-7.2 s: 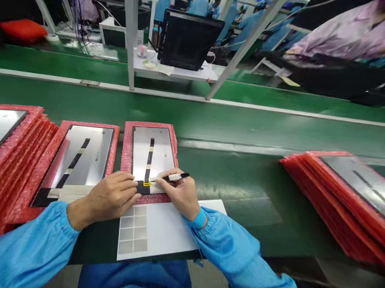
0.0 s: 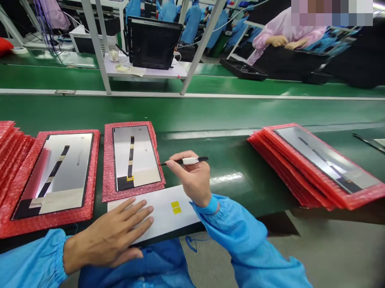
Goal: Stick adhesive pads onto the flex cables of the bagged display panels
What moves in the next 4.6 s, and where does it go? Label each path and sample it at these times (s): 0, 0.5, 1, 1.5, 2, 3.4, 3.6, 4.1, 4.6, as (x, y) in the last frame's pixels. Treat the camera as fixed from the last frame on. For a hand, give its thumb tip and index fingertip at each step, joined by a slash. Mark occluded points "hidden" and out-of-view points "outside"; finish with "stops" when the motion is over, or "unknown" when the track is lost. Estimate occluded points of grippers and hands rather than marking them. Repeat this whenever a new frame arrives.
black tweezers with white band: (186, 161) (230, 181) (170, 195) (166, 195) (166, 195) (175, 197) (175, 180) (157, 171) (156, 170)
gray adhesive pad: hidden hidden hidden hidden hidden (143, 199) (144, 184) (132, 178) (130, 178)
white adhesive pad sheet: (158, 214) (174, 212) (173, 216) (174, 217) (175, 216) (175, 214) (173, 213) (170, 213) (170, 213)
left hand: (139, 247)/(152, 221) (155, 255)/(168, 224) (140, 228)/(147, 209) (141, 234)/(146, 208) (142, 234)/(146, 208) (142, 238)/(146, 208) (137, 223)/(141, 206) (121, 191)/(125, 184) (121, 189)/(126, 181)
right hand: (169, 161)/(174, 163) (216, 175)/(220, 179) (157, 197)/(158, 196) (153, 197)/(153, 196) (153, 197)/(154, 196) (158, 196)/(160, 195) (159, 180)/(164, 180) (144, 172)/(149, 173) (144, 173)/(149, 173)

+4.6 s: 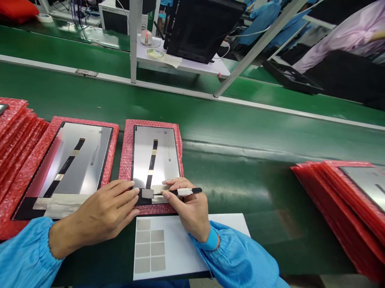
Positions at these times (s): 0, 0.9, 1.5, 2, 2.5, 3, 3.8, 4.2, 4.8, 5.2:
black tweezers with white band: (181, 191) (181, 192) (181, 191) (181, 190) (180, 190) (180, 190) (178, 190) (181, 189) (185, 187) (186, 186)
left hand: (136, 206)/(142, 197) (135, 206)/(142, 198) (135, 206)/(142, 197) (135, 206)/(143, 197) (137, 215)/(147, 200) (138, 216)/(146, 200) (140, 221)/(149, 199) (144, 247)/(154, 202) (149, 259)/(152, 203) (148, 217)/(141, 201)
right hand: (165, 191)/(171, 192) (165, 191)/(170, 192) (165, 190)/(170, 190) (165, 190)/(169, 190) (165, 190)/(169, 191) (165, 189)/(169, 190) (164, 189)/(168, 191) (168, 187)/(171, 190) (169, 184)/(171, 185) (169, 184)/(172, 184)

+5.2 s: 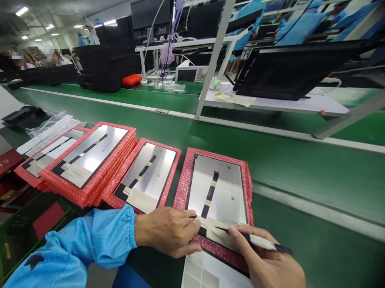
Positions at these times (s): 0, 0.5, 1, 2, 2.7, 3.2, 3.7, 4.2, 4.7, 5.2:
black tweezers with white band: (257, 241) (252, 240) (249, 235) (264, 240) (269, 228) (277, 232) (279, 235) (320, 249) (327, 250) (324, 248)
silver display panel with flex cable: (217, 198) (217, 198) (217, 198) (217, 198) (213, 197) (215, 200) (218, 203) (244, 194) (249, 194) (248, 194)
red bubble wrap bag: (214, 202) (214, 202) (214, 202) (214, 202) (207, 200) (205, 203) (207, 208) (144, 179) (146, 184) (147, 189)
left hand: (202, 250)/(194, 229) (183, 227)/(204, 225) (188, 242)/(214, 236) (188, 217)/(194, 213) (185, 188)/(175, 186) (188, 181)/(181, 182) (191, 186)/(186, 179) (122, 172)/(130, 167) (148, 187)/(144, 165) (146, 212)/(150, 187)
right hand: (230, 226)/(233, 231) (229, 227)/(232, 233) (232, 226)/(233, 232) (250, 227)/(244, 233) (248, 231)/(249, 239) (247, 233)/(254, 238) (249, 240)/(254, 233) (279, 240)/(270, 225) (284, 240)/(272, 224) (282, 239)/(272, 225)

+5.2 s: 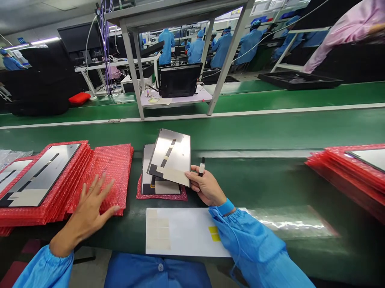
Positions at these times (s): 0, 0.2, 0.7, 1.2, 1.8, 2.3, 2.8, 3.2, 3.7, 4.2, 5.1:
black tweezers with white band: (202, 168) (202, 168) (202, 168) (201, 169) (151, 182) (122, 178) (124, 177) (123, 176) (132, 182) (130, 189) (123, 186)
silver display panel with flex cable: (170, 157) (171, 157) (171, 159) (170, 159) (121, 178) (104, 176) (106, 175) stops
left hand: (115, 202)/(113, 181) (116, 208)/(121, 197) (108, 206)/(115, 201) (101, 210)/(107, 206) (108, 214)/(110, 205) (113, 216)/(111, 206) (100, 217)/(103, 211) (81, 219)/(82, 214) (70, 225)/(66, 216) (63, 226)/(73, 216) (70, 218)/(76, 213)
right hand: (185, 172)/(187, 170) (184, 172)/(186, 169) (183, 173)/(186, 169) (183, 173)/(185, 170) (133, 192)/(141, 185) (108, 189)/(112, 185) (111, 187)/(114, 185) (111, 187)/(113, 187) (123, 194)/(128, 195) (115, 198)/(124, 198) (122, 198)/(123, 201)

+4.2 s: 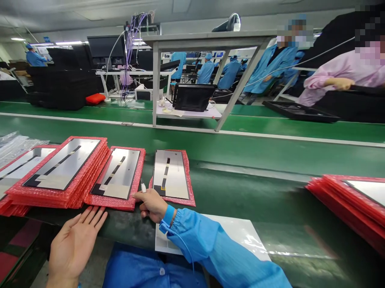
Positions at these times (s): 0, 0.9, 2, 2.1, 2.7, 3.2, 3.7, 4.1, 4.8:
black tweezers with white band: (143, 188) (134, 185) (141, 194) (139, 194) (201, 167) (192, 169) (195, 168) (213, 164) (216, 164)
silver display panel with flex cable: (170, 174) (170, 174) (170, 174) (170, 174) (170, 174) (172, 177) (179, 177) (191, 175) (192, 174)
red bubble wrap bag: (172, 178) (172, 178) (172, 178) (172, 178) (172, 178) (177, 182) (187, 184) (195, 185) (189, 175)
left hand: (81, 213)/(89, 205) (88, 206)/(93, 203) (102, 197)/(98, 187) (101, 195)/(98, 186) (117, 219)/(117, 209) (168, 173)/(163, 168) (163, 162)/(159, 161) (170, 146)/(180, 151) (163, 135)/(167, 139)
right hand: (129, 194)/(137, 196) (133, 196)/(133, 199) (135, 199)/(141, 203) (133, 200)/(139, 204) (189, 172)/(196, 180) (189, 173)/(190, 177) (184, 169)/(183, 168) (203, 166)/(195, 164) (203, 167)/(197, 166)

